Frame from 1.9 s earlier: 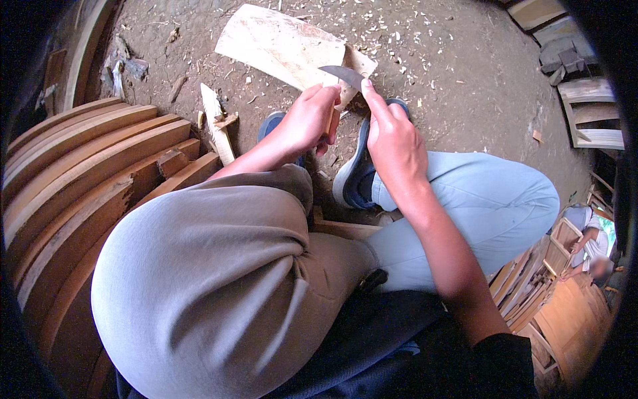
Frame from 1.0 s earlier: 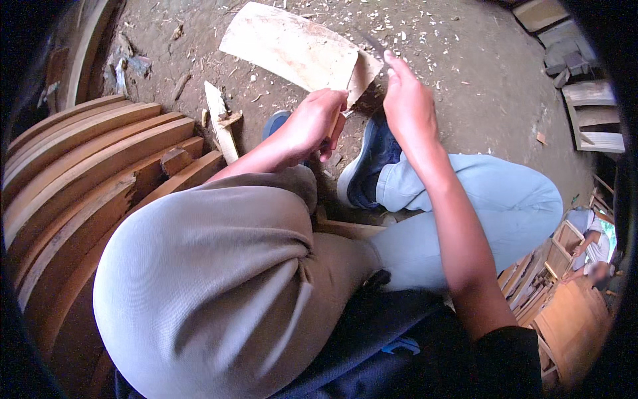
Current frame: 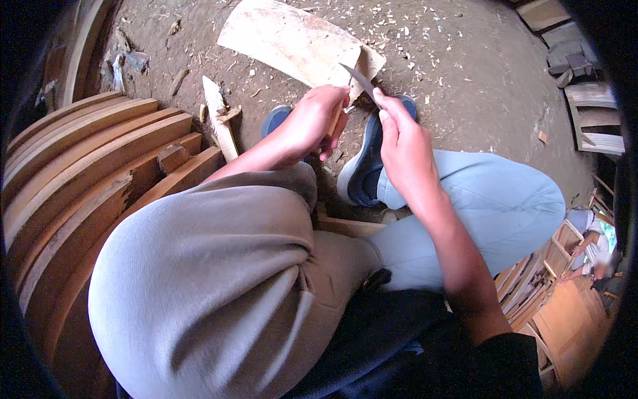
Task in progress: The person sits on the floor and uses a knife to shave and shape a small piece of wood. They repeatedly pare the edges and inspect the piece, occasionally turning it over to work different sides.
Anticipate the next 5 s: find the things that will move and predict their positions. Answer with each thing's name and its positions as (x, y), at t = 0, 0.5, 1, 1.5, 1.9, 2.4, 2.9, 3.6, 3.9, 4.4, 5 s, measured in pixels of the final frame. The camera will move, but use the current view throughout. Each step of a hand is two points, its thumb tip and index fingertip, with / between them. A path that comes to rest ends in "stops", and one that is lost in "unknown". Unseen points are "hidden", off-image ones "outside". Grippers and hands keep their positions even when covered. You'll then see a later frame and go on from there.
curved knife with wooden handle: (371, 90) (377, 75) (382, 66) (369, 86) (371, 96) (411, 60) (422, 68) (407, 71) (402, 70) (394, 69) (439, 70)
small carved wooden stick: (341, 106) (340, 103) (341, 102) (336, 101) (338, 104) (337, 105) (366, 106) (358, 112) (354, 111) (355, 99) (383, 78)
left hand: (345, 87)/(348, 108) (346, 88)/(347, 109) (343, 90)/(344, 110) (341, 89)/(342, 111) (342, 88)/(343, 109) (341, 91)/(342, 111) (365, 101)/(361, 134) (368, 93)/(374, 122) (369, 88)/(366, 121) (356, 76)/(363, 108) (366, 100)/(371, 78)
right hand: (387, 112)/(380, 92) (393, 97)/(385, 81) (393, 91)/(389, 78) (387, 110)/(381, 91) (387, 122)/(382, 101) (420, 83)/(416, 69) (396, 71)/(405, 50) (378, 72)/(402, 49) (371, 74)/(398, 47) (375, 69)/(395, 48) (410, 52)/(431, 53)

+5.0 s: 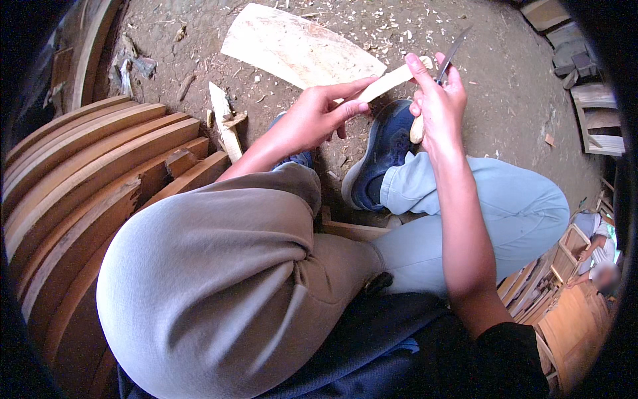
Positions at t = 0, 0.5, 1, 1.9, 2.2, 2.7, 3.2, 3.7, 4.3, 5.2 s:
curved knife with wooden handle: (441, 75) (443, 75) (407, 81) (394, 84) (395, 87) (416, 77) (444, 75) (448, 75) stops
small carved wooden stick: (384, 85) (376, 82) (344, 58) (294, 66) (311, 75) (353, 107) (373, 72) (378, 74) (380, 79) (379, 79)
left hand: (367, 107)/(372, 84) (359, 100)/(358, 85) (333, 66)/(330, 50) (287, 50)/(310, 65) (303, 53)/(323, 81) (342, 88)/(369, 107) (310, 55)/(332, 64) (299, 50)/(303, 53) (340, 81)/(355, 92) (352, 109)/(360, 88)
right hand: (410, 58)/(433, 58) (414, 58)/(433, 62) (396, 71)/(392, 79) (372, 84)/(388, 70) (363, 91)/(386, 66) (389, 69)/(407, 59) (421, 60)/(431, 67) (426, 59)/(433, 67) (423, 57)/(432, 64) (424, 56)/(436, 59)

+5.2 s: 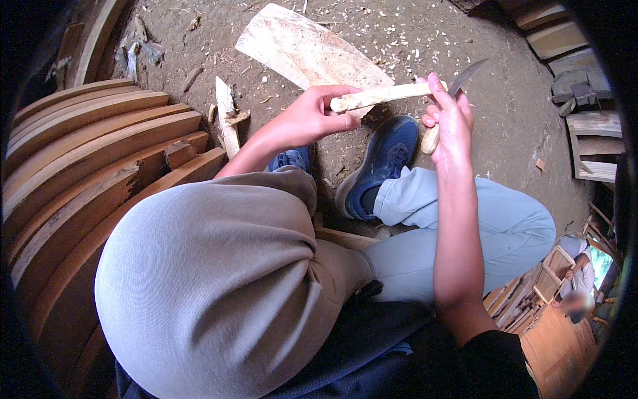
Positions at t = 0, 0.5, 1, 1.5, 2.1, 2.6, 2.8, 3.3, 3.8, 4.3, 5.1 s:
curved knife with wooden handle: (453, 92) (454, 91) (453, 88) (444, 96) (415, 105) (411, 106) (410, 105) (383, 89) (338, 59) (342, 68) (342, 68)
small carved wooden stick: (387, 94) (389, 94) (391, 92) (378, 83) (325, 98) (323, 98) (321, 99) (292, 83) (253, 50) (326, 57) hidden
left hand: (359, 119)/(368, 100) (358, 107)/(368, 96) (354, 101)/(366, 99) (355, 89)/(360, 71) (299, 54)/(309, 44) (326, 62)/(324, 49) (334, 70)/(320, 48) (313, 58)/(296, 44) (215, 27)/(229, 24) (279, 41)/(274, 31) unknown
right hand: (432, 76)/(442, 80) (433, 77)/(444, 78) (430, 76)/(444, 76) (425, 80)/(430, 91) (394, 95)/(415, 101) (387, 99)/(412, 98) (387, 99)/(411, 98) (380, 105)/(404, 77) (350, 77)/(348, 60) (379, 82)/(374, 68) unknown

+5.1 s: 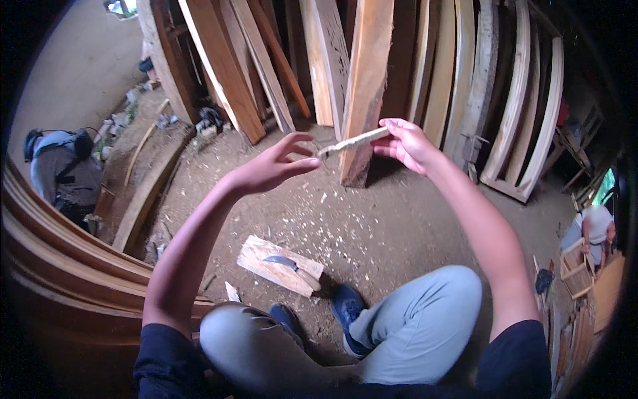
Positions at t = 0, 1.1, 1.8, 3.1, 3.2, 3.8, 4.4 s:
small carved wooden stick: (357, 141) (306, 142) (293, 172) (292, 212) (294, 212) (293, 214) (289, 218)
left hand: (315, 162)/(312, 142) (284, 161)/(276, 146) (285, 184)/(277, 189) (287, 221)/(276, 219) (289, 221)/(277, 219) (283, 210)/(276, 227) (282, 215)/(271, 229)
right hand: (389, 121)/(382, 124) (337, 140)/(334, 134) (307, 162)/(309, 161) (303, 219)/(309, 211) (303, 218)/(307, 210) (303, 213)/(299, 208) (297, 219)/(297, 218)

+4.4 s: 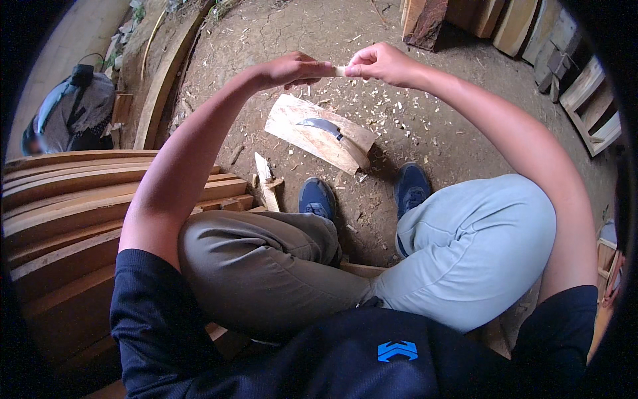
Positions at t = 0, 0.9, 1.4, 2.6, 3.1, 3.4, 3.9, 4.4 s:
curved knife with wooden handle: (337, 133) (337, 133) (337, 133) (337, 133) (337, 133) (337, 133) (337, 133) (350, 122)
small carved wooden stick: (339, 71) (347, 70) (340, 67) (345, 77) (342, 78) (341, 79) (311, 77) (259, 59)
left hand: (328, 66)/(312, 85) (340, 71)/(334, 84) (336, 77)/(334, 81) (340, 90)/(333, 81) (341, 93)/(334, 78) (338, 93)/(331, 81) (316, 86)/(305, 92) (274, 56)/(264, 69)
right hand: (350, 73)/(350, 72) (354, 72)/(346, 55) (356, 66)/(352, 57) (358, 80)/(352, 71) (359, 84)/(347, 71) (358, 86)/(348, 70) (352, 95)/(357, 80) (363, 126)/(369, 120)

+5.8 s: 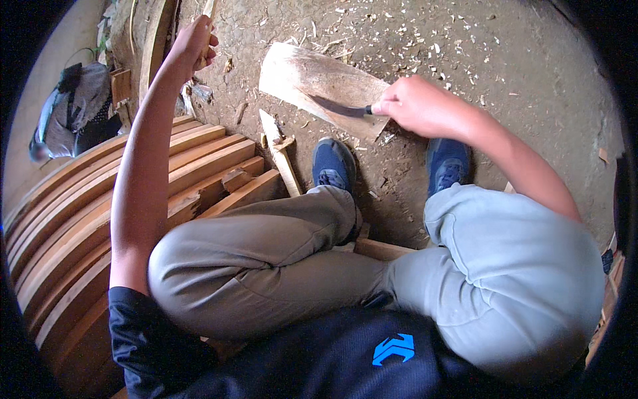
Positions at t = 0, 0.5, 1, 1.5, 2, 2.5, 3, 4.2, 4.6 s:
curved knife with wooden handle: (363, 111) (339, 99) (339, 83) (418, 37) (429, 111) (423, 115) (424, 113) (402, 104) (420, 115)
small carved wooden stick: (205, 20) (198, 34) (205, 34) (338, 102) (374, 135) (374, 139) (375, 138) (376, 137) (382, 140)
left hand: (210, 20)/(212, 32) (203, 28)/(207, 38) (208, 29)/(212, 41) (341, 92)/(340, 110) (374, 123)/(374, 137) (379, 122)/(379, 136) (381, 119)/(379, 139) (383, 115)/(382, 133) (383, 115)/(387, 147)
right hand: (384, 101)/(398, 109) (356, 90)/(364, 94) (352, 75)/(366, 84) (432, 44)/(435, 49) (441, 117)/(451, 124) (438, 125)/(451, 127) (438, 125)/(451, 122) (417, 117)/(430, 114) (431, 128)/(445, 125)

